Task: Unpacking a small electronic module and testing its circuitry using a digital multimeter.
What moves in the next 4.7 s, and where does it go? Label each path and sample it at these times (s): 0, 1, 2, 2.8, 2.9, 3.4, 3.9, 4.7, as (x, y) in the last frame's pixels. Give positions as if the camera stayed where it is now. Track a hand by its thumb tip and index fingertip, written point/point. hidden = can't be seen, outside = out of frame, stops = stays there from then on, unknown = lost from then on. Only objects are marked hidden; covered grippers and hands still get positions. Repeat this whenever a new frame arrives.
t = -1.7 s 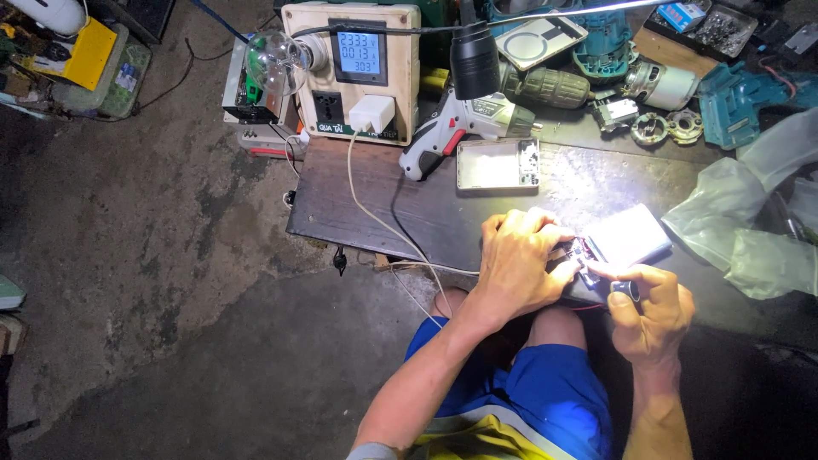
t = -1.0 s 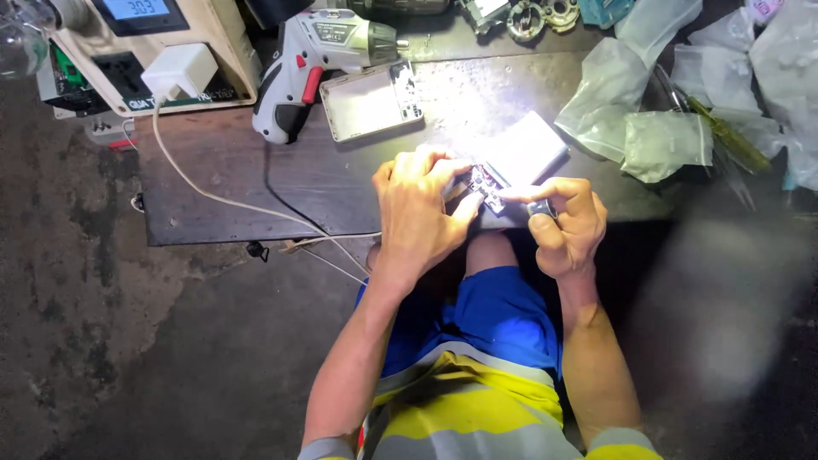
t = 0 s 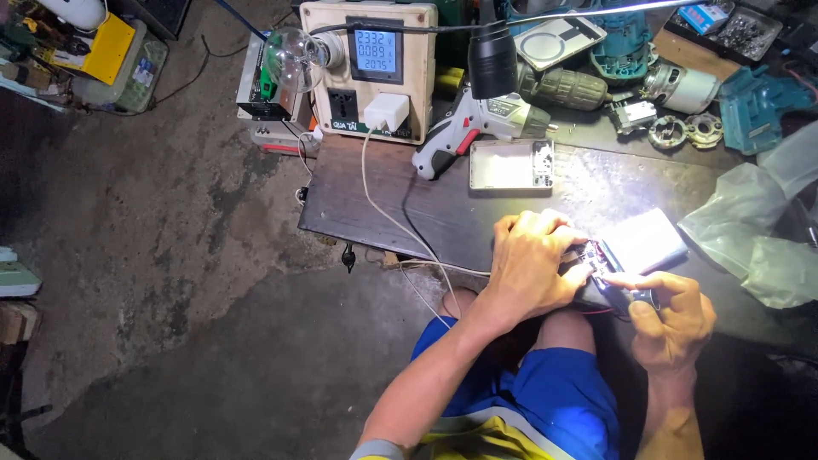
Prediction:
small black magnifying loupe: (640, 298) (653, 297) (685, 285) (708, 281) (711, 281) (707, 279) (680, 288) (655, 289)
left hand: (587, 268)/(585, 241) (586, 268)/(581, 241) (496, 433)/(489, 419) (462, 393)/(450, 425) (462, 393)/(454, 424) (456, 389)/(445, 426) (523, 386)/(520, 378) (601, 314)/(590, 279)
right hand: (643, 300)/(636, 284) (655, 302)/(650, 283) (678, 289)/(693, 275) (689, 292)/(710, 279) (676, 299)/(712, 277) (687, 281)/(705, 272) (680, 297)/(666, 291) (656, 294)/(651, 277)

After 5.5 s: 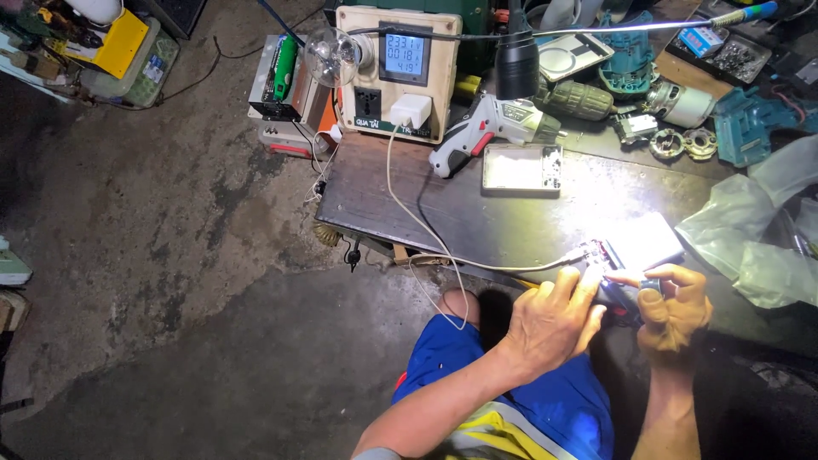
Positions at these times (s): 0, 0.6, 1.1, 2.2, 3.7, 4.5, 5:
small black magnifying loupe: (651, 286) (646, 285) (645, 286) (659, 289) (652, 283) (674, 287) (656, 291)
left hand: (599, 309)/(593, 272) (599, 309)/(594, 271) (599, 308)/(594, 272) (603, 313)/(594, 294) (603, 310)/(597, 274) stops
right hand: (648, 287)/(654, 277) (645, 290)/(649, 278) (643, 288)/(649, 279) (650, 292)/(660, 281) (648, 283)/(653, 273) (665, 287)/(661, 276) (647, 290)/(648, 278)

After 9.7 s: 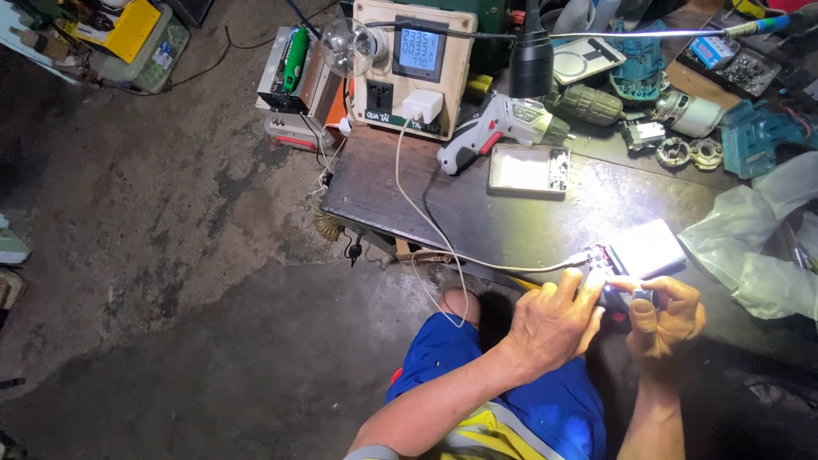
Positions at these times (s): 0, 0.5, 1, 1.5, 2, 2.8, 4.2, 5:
small black magnifying loupe: (643, 295) (646, 296) (642, 293) (668, 301) (660, 297) (650, 296) stops

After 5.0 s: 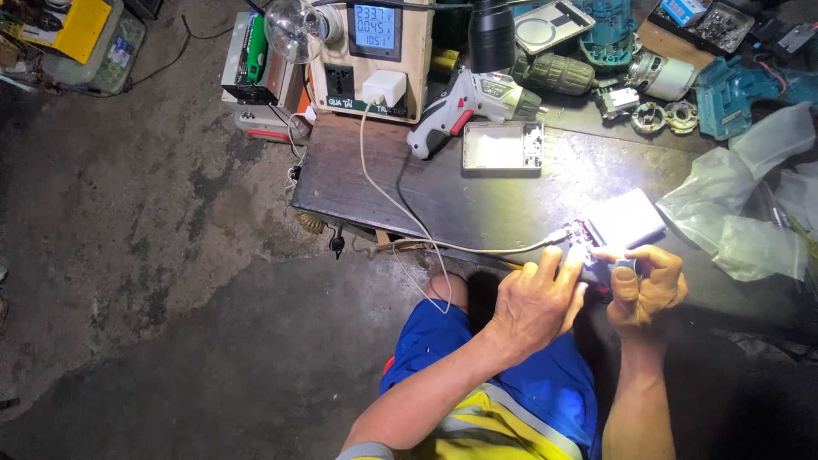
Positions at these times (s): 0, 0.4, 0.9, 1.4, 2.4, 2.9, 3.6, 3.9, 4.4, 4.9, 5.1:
small black magnifying loupe: (625, 264) (625, 265) (626, 264) (626, 264) (632, 265) (632, 265) (633, 264) (634, 264) (641, 264) (680, 255) (677, 288)
left hand: (581, 285)/(576, 255) (581, 285)/(575, 260) (582, 287)/(575, 258) (580, 285)/(576, 259) (580, 286)/(576, 257) (582, 284)/(575, 260) (581, 285)/(579, 254) (581, 285)/(578, 256) (581, 289)/(577, 257) (509, 374)/(505, 351) (474, 400)/(471, 385)
right hand: (624, 265)/(632, 256) (623, 265)/(630, 255) (623, 265)/(631, 256) (624, 266)/(631, 256) (628, 266)/(638, 256) (631, 265)/(640, 255) (632, 264)/(640, 255) (631, 264)/(639, 253) (638, 265)/(645, 253) (678, 259)/(683, 248) (671, 284)/(681, 281)

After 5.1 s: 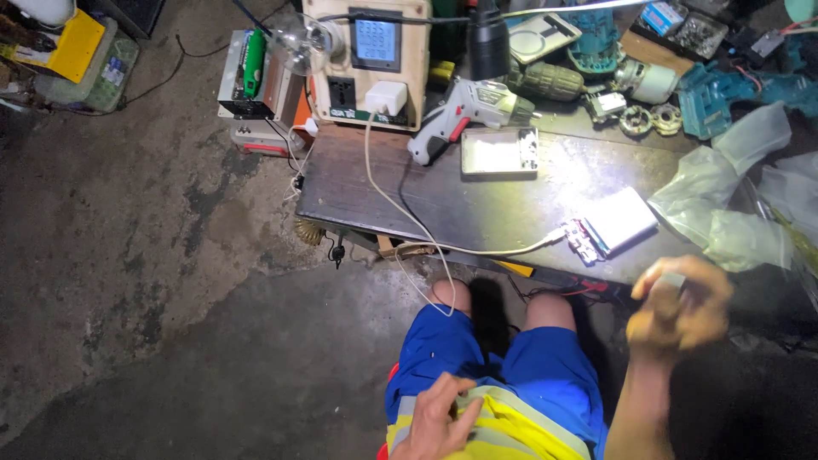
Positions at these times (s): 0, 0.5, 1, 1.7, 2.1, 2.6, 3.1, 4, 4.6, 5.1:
small black magnifying loupe: (672, 281) (498, 383) (522, 274) (558, 205) (575, 174) stops
pair of red and black test probes: hidden hidden hidden hidden hidden hidden hidden (607, 332) (674, 374) (654, 359)
left hand: (480, 401)/(476, 386) (511, 393)/(510, 362) (538, 288)/(532, 258) (595, 172)/(582, 188) (590, 245)/(583, 214) (529, 402)/(527, 386) (546, 361)/(540, 346) (639, 321)/(614, 295) (511, 245)/(473, 186) (536, 254)/(478, 182)
right hand: (666, 277)/(676, 274) (500, 384)/(502, 370) (509, 378)/(535, 345) (521, 369)/(543, 342) (527, 365)/(542, 340) (604, 348)/(610, 341) (630, 370)/(637, 364) (641, 296)/(639, 295) (663, 396)/(657, 374) (643, 393)/(682, 354)

